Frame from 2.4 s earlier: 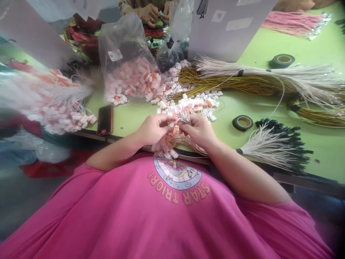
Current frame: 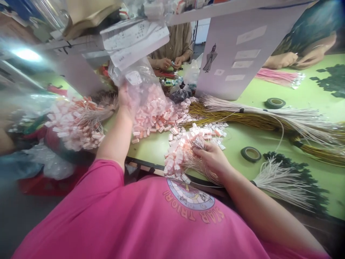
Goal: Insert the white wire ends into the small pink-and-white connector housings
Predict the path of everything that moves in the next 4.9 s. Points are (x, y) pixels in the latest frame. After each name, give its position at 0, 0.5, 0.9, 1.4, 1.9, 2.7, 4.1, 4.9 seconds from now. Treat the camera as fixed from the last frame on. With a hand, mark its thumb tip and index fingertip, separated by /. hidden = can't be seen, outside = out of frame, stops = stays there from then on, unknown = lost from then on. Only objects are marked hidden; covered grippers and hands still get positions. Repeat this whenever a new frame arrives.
bundle of white wires with pink connectors: (193, 148) (193, 149) (193, 151) (192, 151) (193, 152) (196, 154) (195, 153) (193, 153)
clear plastic bag: (139, 90) (135, 94) (131, 102) stops
heap of pink-and-white connector housings: (152, 114) (154, 120) (155, 124) stops
pink-and-white connector housing: hidden hidden hidden hidden (179, 149) (188, 156) (187, 157) hidden
left hand: (125, 75)/(145, 82) (133, 83)/(142, 87) unknown
right hand: (193, 149)/(197, 155) (193, 151)/(196, 157) (192, 153)/(194, 157) (193, 156)/(195, 157) (193, 156)/(193, 157) (198, 158)/(204, 162) (189, 160)/(190, 161) (194, 154)/(198, 158)

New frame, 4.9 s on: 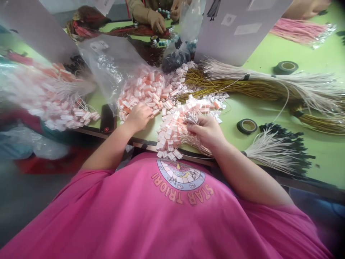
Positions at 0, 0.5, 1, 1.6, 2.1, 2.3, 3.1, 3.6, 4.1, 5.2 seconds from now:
left hand: (152, 117)/(153, 119) (178, 128)/(177, 122) (179, 132)/(181, 125) (182, 132)/(185, 128) (179, 132)/(183, 127) (159, 121)/(166, 113) (179, 127)/(181, 120) (180, 128)/(181, 122) stops

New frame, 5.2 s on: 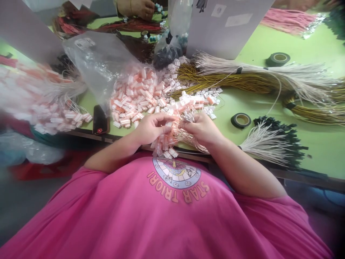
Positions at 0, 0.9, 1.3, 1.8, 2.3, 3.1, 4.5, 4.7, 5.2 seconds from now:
pink-and-white connector housing: hidden hidden (140, 114) (166, 124) (172, 124) hidden hidden hidden hidden
left hand: (172, 128)/(175, 121) (136, 118)/(138, 116) (138, 115)/(139, 115) (171, 128)/(170, 119) (170, 129)/(173, 123) unknown
right hand: (180, 126)/(181, 129) (181, 123)/(183, 128) (181, 126)/(186, 129) (180, 127)/(189, 132) (180, 127)/(186, 132) (181, 124)/(183, 128) (179, 125)/(182, 131) stops

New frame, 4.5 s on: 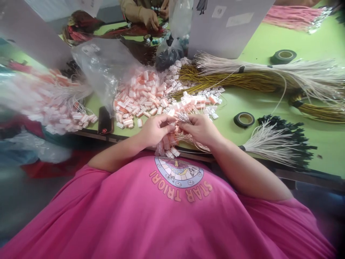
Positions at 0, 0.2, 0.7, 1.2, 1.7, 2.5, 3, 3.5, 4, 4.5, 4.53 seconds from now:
pink-and-white connector housing: hidden hidden hidden hidden (160, 123) (169, 125) (174, 126) hidden hidden hidden hidden
pink-and-white connector housing: hidden hidden hidden hidden hidden hidden hidden hidden (156, 117) (171, 123) (171, 123)
left hand: (174, 127)/(175, 123) (174, 127)/(176, 123) (176, 128)/(175, 127) (142, 111)/(146, 107) (161, 124)/(164, 117) unknown

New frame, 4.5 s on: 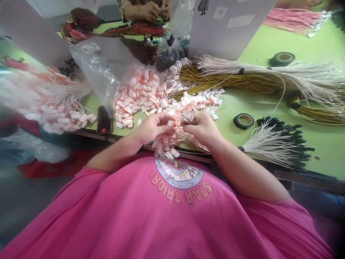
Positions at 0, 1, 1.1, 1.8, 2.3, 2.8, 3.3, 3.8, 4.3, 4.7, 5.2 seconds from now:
pink-and-white connector housing: hidden hidden hidden (140, 124) (153, 118) (168, 125) (171, 126) hidden hidden hidden hidden
pink-and-white connector housing: hidden hidden hidden hidden hidden hidden hidden hidden (147, 115) (167, 126) (172, 127)
left hand: (175, 127)/(174, 123) (176, 130)/(177, 126) (176, 129)/(177, 124) (141, 120)/(140, 118) (157, 122)/(157, 119) (171, 130)/(174, 122) (172, 130)/(176, 123) (162, 129)/(166, 121) (145, 120)/(148, 115) (171, 129)/(174, 121) (177, 131)/(176, 125)
right hand: (185, 128)/(184, 129) (179, 126)/(185, 130) (180, 125)/(186, 130) (182, 124)/(184, 128) (182, 126)/(185, 130) (181, 126)/(185, 131) (181, 127)/(186, 131) (179, 126)/(182, 131) (183, 125)/(186, 129) (185, 127)/(191, 130) (184, 129)/(189, 131)

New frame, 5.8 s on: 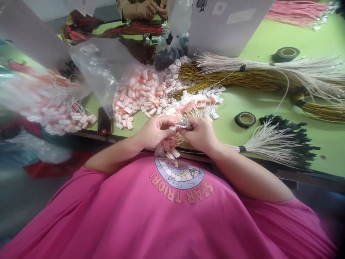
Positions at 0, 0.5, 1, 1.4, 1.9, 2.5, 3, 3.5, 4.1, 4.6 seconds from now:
pink-and-white connector housing: hidden hidden hidden (152, 112) (169, 121) (172, 122) (175, 124) (177, 123) (178, 123) hidden
left hand: (178, 131)/(178, 129) (176, 132)/(179, 129) (170, 129)/(172, 125) (152, 115)/(149, 117) (171, 125)/(174, 119) (174, 125)/(176, 121) (177, 126)/(177, 122) (177, 126)/(178, 121) (178, 127)/(180, 124) (136, 126)/(129, 120)
right hand: (181, 128)/(189, 133) (183, 131)/(188, 134) (180, 129)/(182, 132) (183, 126)/(185, 130) (184, 128)/(189, 130) (181, 123)/(188, 129) (183, 124)/(189, 129) (183, 127)/(186, 131) (182, 125)/(187, 130) (183, 123)/(185, 127)

